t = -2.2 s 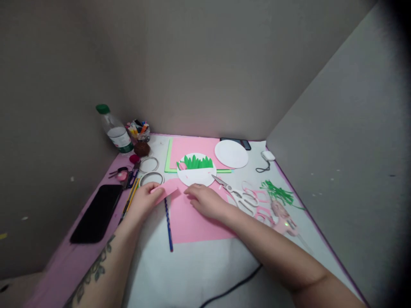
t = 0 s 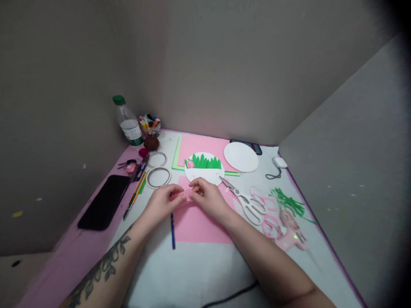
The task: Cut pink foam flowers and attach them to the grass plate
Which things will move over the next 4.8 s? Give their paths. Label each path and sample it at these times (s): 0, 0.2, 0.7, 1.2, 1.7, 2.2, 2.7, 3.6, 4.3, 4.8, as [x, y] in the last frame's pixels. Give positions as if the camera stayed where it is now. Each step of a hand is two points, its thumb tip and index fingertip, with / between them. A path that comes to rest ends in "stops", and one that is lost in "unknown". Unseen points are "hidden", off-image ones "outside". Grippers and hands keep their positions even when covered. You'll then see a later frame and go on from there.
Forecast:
small pink foam piece: [186, 196] [186, 197] [185, 193] [185, 189] [185, 195] [189, 188] [183, 179] [184, 183] stops
left hand: [185, 196]/[185, 194] [187, 196]/[186, 201] [184, 195]/[186, 192] [177, 192]/[180, 193] [181, 192]/[181, 191] [180, 195]/[182, 190] [180, 192]/[178, 195] [184, 194]/[179, 200] [185, 194]/[171, 196] [183, 192]/[169, 192]
right hand: [194, 194]/[189, 188] [192, 195]/[188, 188] [194, 189]/[194, 186] [191, 192]/[190, 182] [189, 187]/[197, 194] [190, 188]/[192, 191] [190, 190]/[195, 194] [191, 191]/[198, 195] [188, 194]/[196, 188] [200, 181]/[209, 176]

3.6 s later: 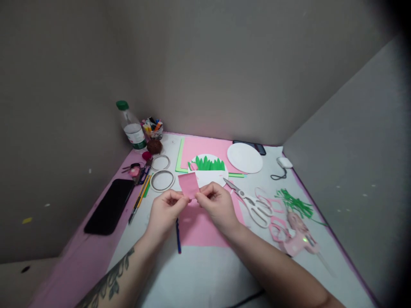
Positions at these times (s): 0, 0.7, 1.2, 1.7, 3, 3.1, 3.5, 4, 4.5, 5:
small pink foam piece: [189, 186] [189, 186] [192, 186] [213, 201] [214, 207] [214, 207] [214, 205] [213, 206] [215, 204] [213, 211]
blue pencil: [179, 234] [179, 234] [179, 234] [179, 234] [179, 234] [179, 234] [179, 234] [179, 234] [176, 223] [207, 230]
left hand: [188, 197]/[184, 203] [190, 197]/[176, 199] [188, 195]/[174, 196] [186, 199]/[186, 193] [216, 207]/[213, 209] [214, 207]/[212, 208] [214, 207]/[209, 208] [210, 204]/[209, 205] [181, 202]/[175, 191] [197, 198]/[190, 198]
right hand: [196, 193]/[203, 198] [193, 197]/[201, 191] [205, 183]/[213, 178] [220, 200]/[220, 192] [218, 205]/[216, 201] [217, 205]/[216, 201] [216, 203]/[217, 205] [215, 205]/[215, 206] [225, 197]/[222, 194] [210, 226]/[205, 211]

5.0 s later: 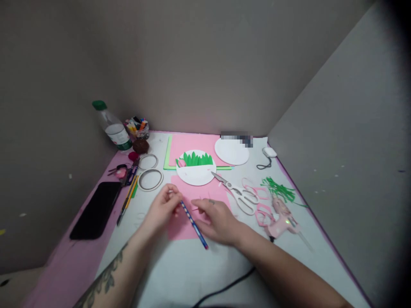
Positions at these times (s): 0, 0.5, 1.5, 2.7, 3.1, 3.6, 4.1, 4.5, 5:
small pink foam piece: [199, 205] [201, 207] [198, 200] [200, 201] [200, 203] [178, 180] [177, 187] [182, 185] [181, 189]
blue pencil: [193, 223] [223, 204] [223, 199] [218, 209] [216, 212] [179, 231] stops
white-handled scissors: [236, 191] [236, 191] [236, 191] [236, 191] [236, 191] [236, 191] [235, 192] [241, 201] [229, 223]
left hand: [182, 195]/[176, 194] [201, 228]/[202, 208] [194, 205]/[195, 198] [194, 197]/[191, 184] [194, 200]/[197, 198] [180, 185]/[181, 185] [178, 183]/[178, 183] [186, 173]/[181, 159] [186, 179]/[185, 171]
right hand: [197, 220]/[192, 206] [208, 194]/[207, 195] [209, 190]/[207, 190] [208, 196]/[210, 195] [206, 198]/[207, 199] [220, 205]/[210, 194] [244, 200]/[246, 199] [269, 234]/[234, 220] [273, 261]/[222, 254]

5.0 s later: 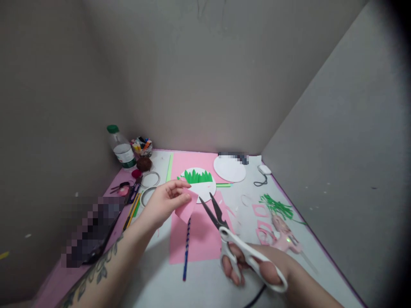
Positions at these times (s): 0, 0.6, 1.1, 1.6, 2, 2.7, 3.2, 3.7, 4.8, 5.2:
small pink foam piece: [186, 206] [184, 209] [188, 216] [187, 217] [186, 216] [194, 213] [182, 198] [186, 197] [208, 207] [208, 210]
blue pencil: [187, 248] [187, 248] [187, 248] [187, 248] [187, 248] [187, 248] [187, 248] [188, 251] [223, 228] [227, 221]
white-handled scissors: [232, 240] [230, 240] [225, 238] [224, 237] [259, 209] [242, 205] stops
left hand: [191, 196]/[189, 189] [190, 198]/[188, 188] [195, 208]/[195, 192] [194, 209]/[193, 194] [192, 209]/[192, 192] [198, 209]/[198, 186] [189, 200]/[189, 193] [190, 198]/[184, 194] [203, 209]/[207, 203] [205, 213]/[207, 212]
right hand: [276, 276]/[228, 275] [269, 270]/[228, 275] [258, 265]/[223, 270] [265, 265]/[232, 273] [266, 238]/[246, 236] [211, 214]/[209, 208] [205, 211]/[202, 213] [191, 249]/[192, 244] [215, 214]/[210, 213] [214, 214]/[210, 212]

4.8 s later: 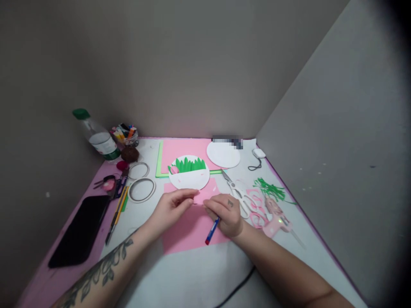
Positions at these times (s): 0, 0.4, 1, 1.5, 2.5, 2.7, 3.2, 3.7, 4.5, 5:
blue pencil: [213, 228] [218, 222] [229, 198] [228, 199] [229, 189] [241, 186] [216, 210] [215, 202] stops
left hand: [194, 200]/[198, 193] [196, 205]/[198, 204] [196, 202]/[194, 202] [197, 202]/[192, 206] [196, 199]/[184, 196] [195, 202]/[190, 196] [190, 199]/[190, 200] [194, 205]/[193, 204] [202, 205]/[199, 202] [201, 208]/[197, 202]
right hand: [207, 205]/[202, 205] [206, 205]/[202, 204] [204, 198]/[206, 201] [204, 197]/[209, 203] [204, 193]/[214, 189] [222, 177]/[225, 179] [202, 204]/[201, 204] [203, 199]/[202, 195] [200, 199]/[204, 196] [199, 200]/[203, 196]

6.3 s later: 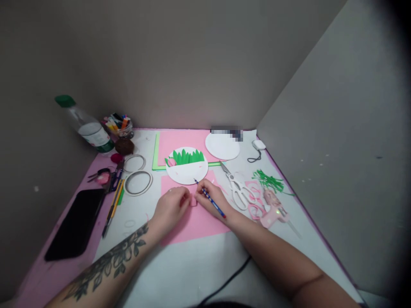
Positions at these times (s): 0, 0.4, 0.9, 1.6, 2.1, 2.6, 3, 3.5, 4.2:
blue pencil: [211, 199] [223, 198] [223, 205] [233, 214] [222, 204] stops
right hand: [198, 195]/[199, 194] [206, 186]/[203, 192] [201, 197]/[203, 198] [206, 200]/[199, 208] [202, 200]/[202, 202] stops

